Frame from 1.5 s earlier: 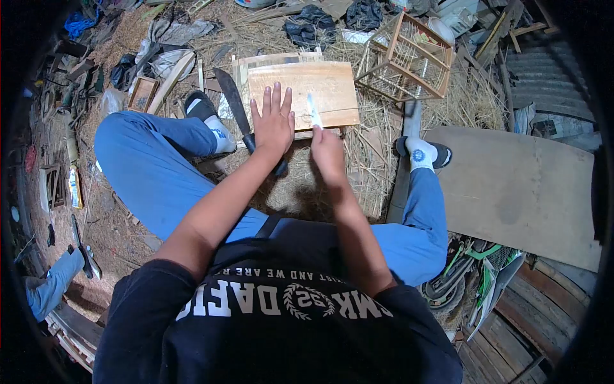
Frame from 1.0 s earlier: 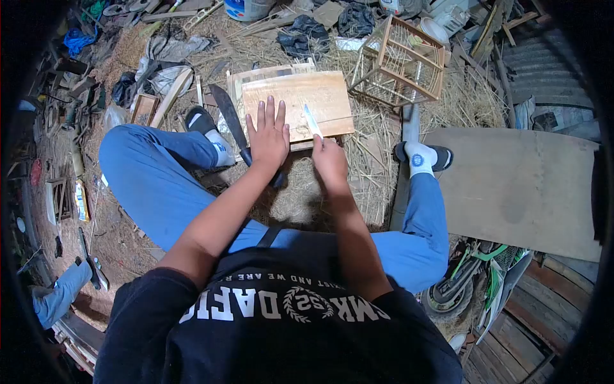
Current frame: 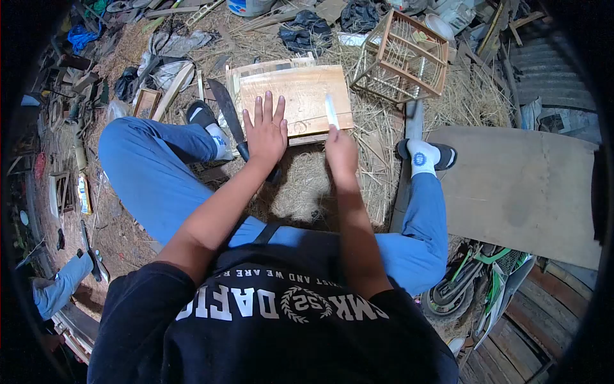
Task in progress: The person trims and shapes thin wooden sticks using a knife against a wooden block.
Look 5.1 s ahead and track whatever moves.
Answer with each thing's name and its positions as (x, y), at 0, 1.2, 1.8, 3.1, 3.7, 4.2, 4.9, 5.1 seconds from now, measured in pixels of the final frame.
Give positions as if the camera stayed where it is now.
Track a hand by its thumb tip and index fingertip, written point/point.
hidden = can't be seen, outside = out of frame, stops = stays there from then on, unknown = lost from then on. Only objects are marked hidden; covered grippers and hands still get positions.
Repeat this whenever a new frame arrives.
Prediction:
small knife with dark handle: (333, 119) (341, 120) (309, 126) (350, 120) (385, 126) (378, 127) (363, 115) (313, 127)
thin wooden stick: (296, 122) hidden (297, 121) hidden (297, 122) (302, 130) (308, 129) (300, 127)
right hand: (334, 126)/(333, 138) (340, 127)/(336, 140) (314, 134)/(315, 146) (342, 129)/(339, 140) (378, 127)/(372, 138) (367, 119)/(369, 126) (358, 125)/(358, 123) (318, 144)/(315, 125)

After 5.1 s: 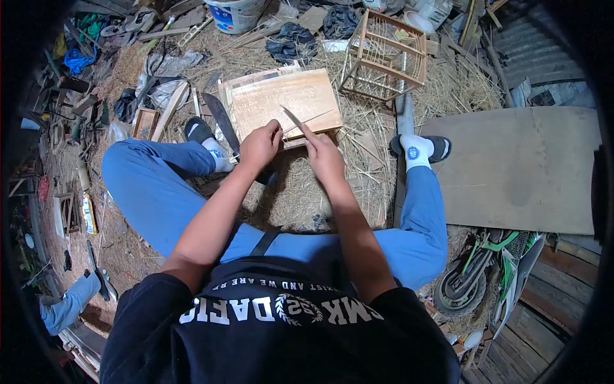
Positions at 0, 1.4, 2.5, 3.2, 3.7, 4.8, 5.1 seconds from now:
small knife with dark handle: (302, 128) (317, 116) (312, 118) (312, 117) (308, 122) (306, 122) (332, 115)
left hand: (280, 133)/(276, 131) (282, 136)/(286, 124) (286, 139)/(293, 120) (286, 140)/(293, 119) (283, 143)/(294, 120) stops
right hand: (309, 143)/(305, 126) (320, 135)/(319, 121) (321, 132)/(318, 122) (322, 132)/(319, 121) (322, 136)/(321, 124) (323, 136)/(320, 125) (337, 131)/(337, 120)

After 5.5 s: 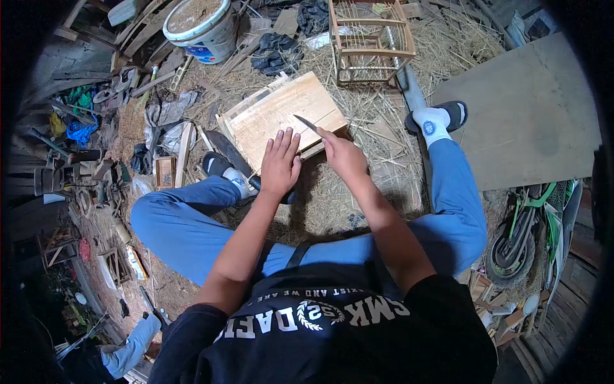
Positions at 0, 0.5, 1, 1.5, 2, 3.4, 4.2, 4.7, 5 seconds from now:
small knife with dark handle: (314, 128) (324, 121) (326, 119) (337, 115) (309, 135) (313, 129) (309, 131) (329, 116) (356, 120)
right hand: (326, 142)/(321, 131) (335, 133)/(331, 123) (335, 132)/(332, 119) (347, 129)/(342, 120) (331, 143)/(329, 135) (326, 141)/(322, 130) (321, 144)/(316, 134) (336, 131)/(334, 122) (362, 128)/(362, 121)

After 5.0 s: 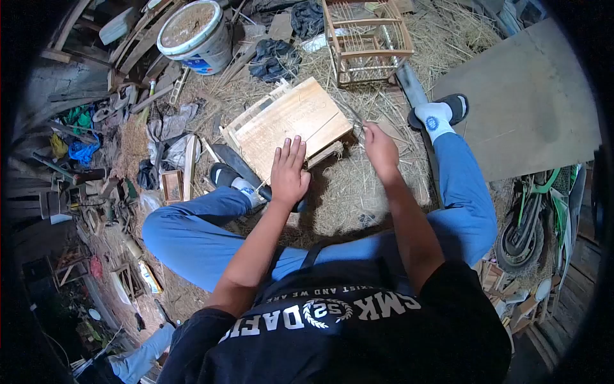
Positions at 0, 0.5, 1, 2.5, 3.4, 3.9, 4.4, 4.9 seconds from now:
small knife with dark handle: (361, 123) (330, 129) (320, 136) (360, 124) (371, 132) (383, 122) (401, 128) (403, 128)
thin wooden stick: (305, 141) (307, 140) (310, 138) (310, 139) (315, 134) (325, 107) (346, 118) (346, 131)
left hand: (302, 171)/(303, 141) (306, 164)/(306, 142) (307, 163)/(308, 138) (307, 166)/(307, 138) (309, 131)/(305, 132) (284, 92)/(284, 88) (306, 116)/(306, 113) (305, 141)/(305, 152)
right hand: (367, 130)/(366, 123) (340, 141)/(336, 130) (332, 148)/(327, 137) (369, 126)/(367, 120) (374, 135)/(372, 130) (383, 129)/(369, 134) (393, 125)/(384, 128) (391, 126)/(386, 128)

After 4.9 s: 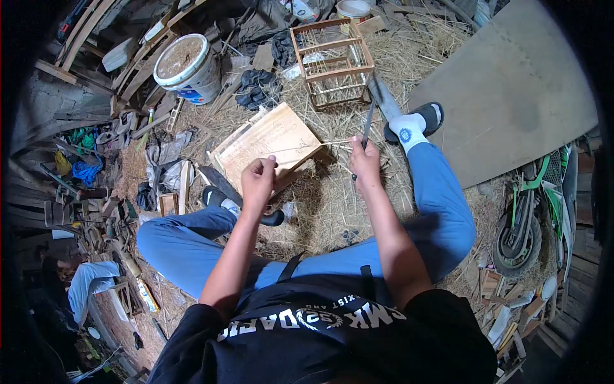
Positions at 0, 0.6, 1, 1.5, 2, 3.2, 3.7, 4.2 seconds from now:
small knife with dark handle: (365, 139) (359, 135) (274, 164) (282, 150) (303, 143) (313, 146) (371, 144) (343, 136)
thin wooden stick: (309, 147) (281, 163) (270, 159) (267, 156) hidden (272, 156) (273, 155) (283, 160)
left hand: (272, 158)/(273, 168) (267, 172)/(262, 174) (261, 165)/(257, 166) (268, 167)/(260, 147) unknown
right hand: (353, 139)/(349, 141) (352, 137)/(354, 132) (288, 176)/(281, 164) (295, 164)/(291, 154) (309, 155)/(310, 145) (313, 162)/(313, 153) (367, 143)/(370, 140) (332, 134)/(331, 140)

